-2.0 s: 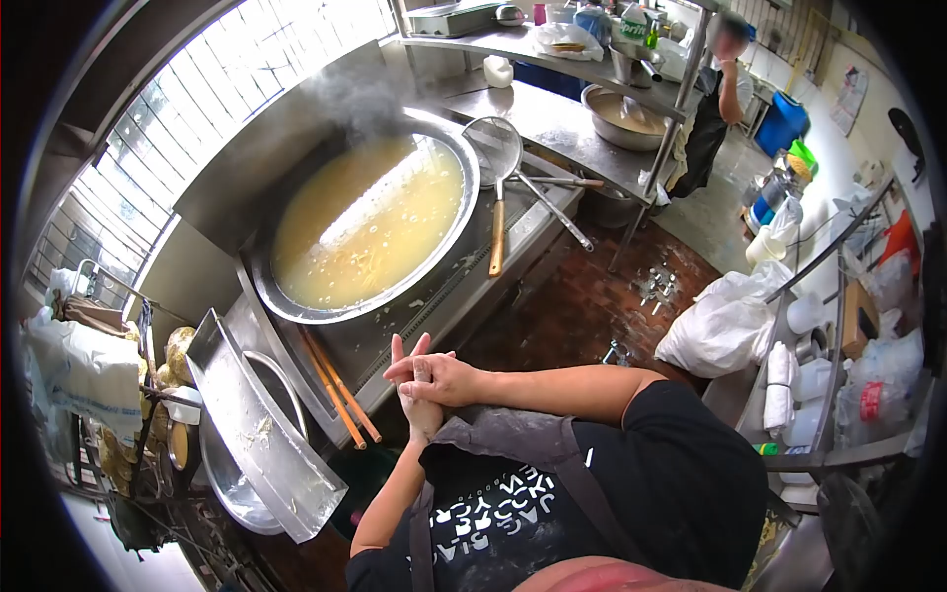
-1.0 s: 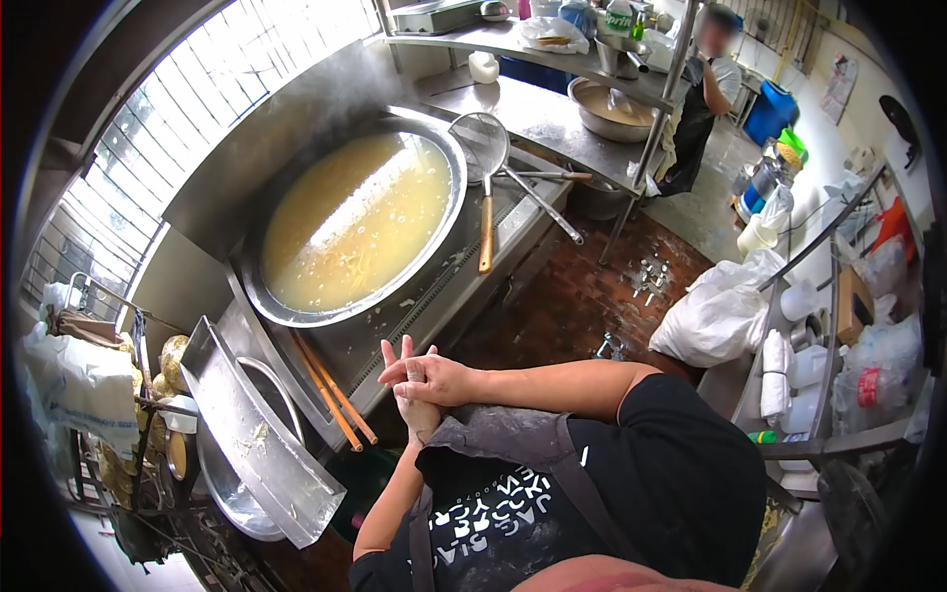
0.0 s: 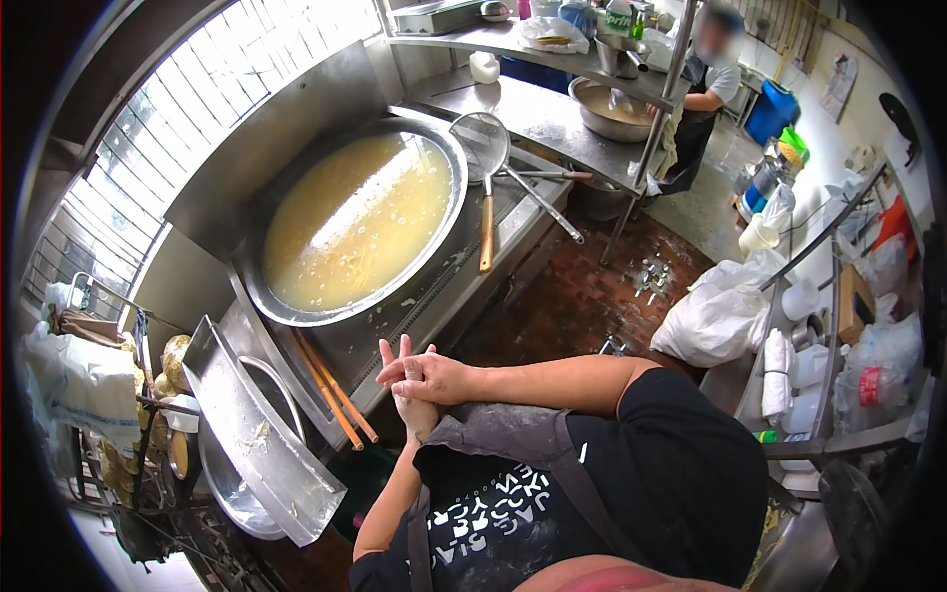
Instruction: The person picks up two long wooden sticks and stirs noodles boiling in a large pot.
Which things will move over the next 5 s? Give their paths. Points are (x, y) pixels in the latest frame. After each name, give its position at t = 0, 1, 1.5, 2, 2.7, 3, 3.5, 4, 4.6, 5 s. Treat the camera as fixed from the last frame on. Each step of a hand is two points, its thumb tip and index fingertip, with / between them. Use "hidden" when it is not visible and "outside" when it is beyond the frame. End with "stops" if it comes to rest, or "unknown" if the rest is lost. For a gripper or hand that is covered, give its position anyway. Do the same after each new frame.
left hand: (405, 365)/(385, 343) (398, 367)/(378, 343) (391, 369)/(382, 343) (384, 371)/(382, 341) stops

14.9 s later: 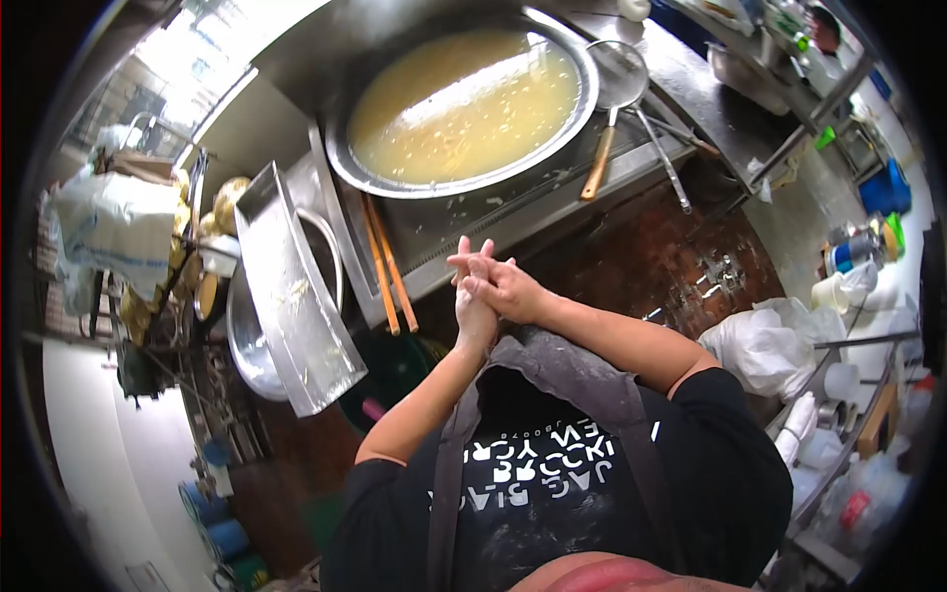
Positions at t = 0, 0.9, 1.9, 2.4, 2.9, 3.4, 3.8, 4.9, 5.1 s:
long wooden stick: (377, 263) (436, 239) (355, 189) (420, 145) (473, 97) (483, 95) (472, 120) (470, 91) (475, 97)
long wooden stick: (391, 263) (443, 237) (439, 126) (600, 73) (553, 65) (545, 60) (573, 65) (532, 73) (539, 71)
yellow noodles: (447, 145) (447, 145) (447, 145) (447, 145) (447, 134) (481, 61) (485, 79) (505, 82) (498, 77)
left hand: (469, 264)/(464, 237) (482, 267)/(485, 277) (367, 291)/(352, 276) (400, 207)/(390, 190) (471, 125)/(462, 118) (480, 126)/(469, 118) (460, 161)/(451, 148) (463, 115)/(457, 108) (466, 125)/(461, 118)
right hand: (468, 282)/(454, 258) (527, 246)/(526, 229) (533, 168)/(534, 156) (663, 110)/(662, 98) (582, 77)/(577, 78) (579, 69)/(575, 70) (613, 83)/(611, 82) (550, 76)/(550, 81) (560, 72)/(562, 80)

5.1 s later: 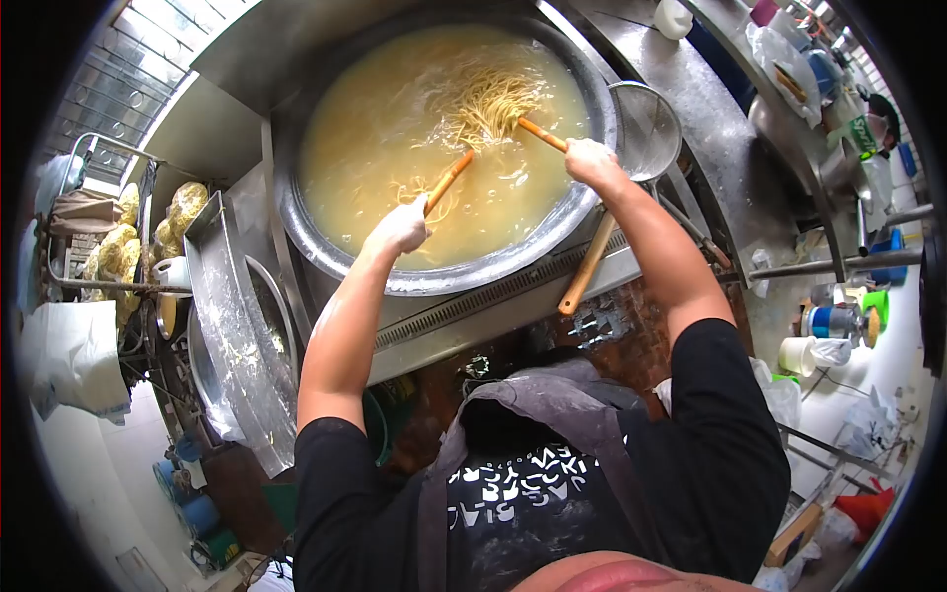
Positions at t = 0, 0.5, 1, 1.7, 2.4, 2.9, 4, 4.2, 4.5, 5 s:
long wooden stick: (447, 181) (413, 294) (317, 318) (412, 157) (371, 300) (309, 313) (396, 275) (387, 311) (347, 329) (312, 326)
long wooden stick: (543, 135) (602, 214) (547, 278) (486, 144) (506, 240) (592, 274) (541, 207) (560, 235) (597, 253) (510, 230)
yellow noodles: (488, 111) (441, 180) (424, 208) (450, 146) (423, 165) (423, 201) (447, 148) (434, 160) (433, 192) (433, 198)
left hand: (430, 231)/(424, 213) (381, 354)/(377, 316) (275, 395)/(274, 357) (398, 174)/(396, 182) (344, 362)/(342, 323) (265, 393)/(265, 352) (368, 329)/(371, 287) (355, 373)/(359, 332) (299, 411)/(298, 373) (280, 441)/(271, 408)
right hand: (571, 151)/(571, 156) (651, 254)/(655, 250) (646, 359)/(653, 336) (504, 155)/(509, 156) (546, 261)/(552, 261) (695, 367)/(687, 322) (574, 231)/(580, 235) (605, 270)/(610, 266) (676, 320)/(670, 306) (601, 290)/(592, 275)

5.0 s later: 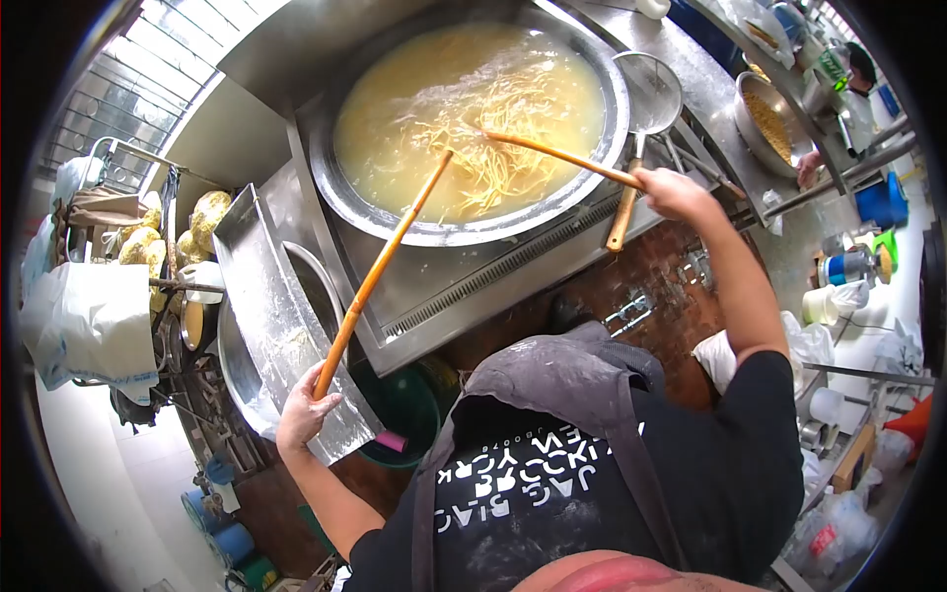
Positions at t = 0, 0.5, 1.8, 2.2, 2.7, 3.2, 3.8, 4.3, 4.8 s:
long wooden stick: (377, 268) (355, 247) (466, 124) (477, 161) (404, 249) (376, 228) (400, 233) (375, 233) (455, 213)
long wooden stick: (565, 155) (513, 170) (556, 73) (618, 84) (569, 141) (550, 145) (570, 125) (586, 119) (615, 160)
yellow noodles: (491, 138) (491, 124) (487, 64) (498, 80) (484, 101) (477, 109) (472, 105) (464, 106) (474, 102)
left hand: (342, 399)/(329, 366) (334, 365)/(317, 330) (455, 160)/(454, 151) (458, 212)/(456, 182) (380, 379)/(368, 344) (360, 351)/(345, 314) (381, 357)/(370, 317) (366, 359)/(349, 321) (434, 278)/(430, 241)
right hand: (652, 195)/(641, 186) (598, 203)/(588, 188) (597, 88)/(587, 84) (697, 137)/(693, 123) (627, 191)/(618, 172) (654, 198)/(635, 172) (612, 170)/(603, 151) (690, 175)/(674, 149) (655, 185)/(657, 191)

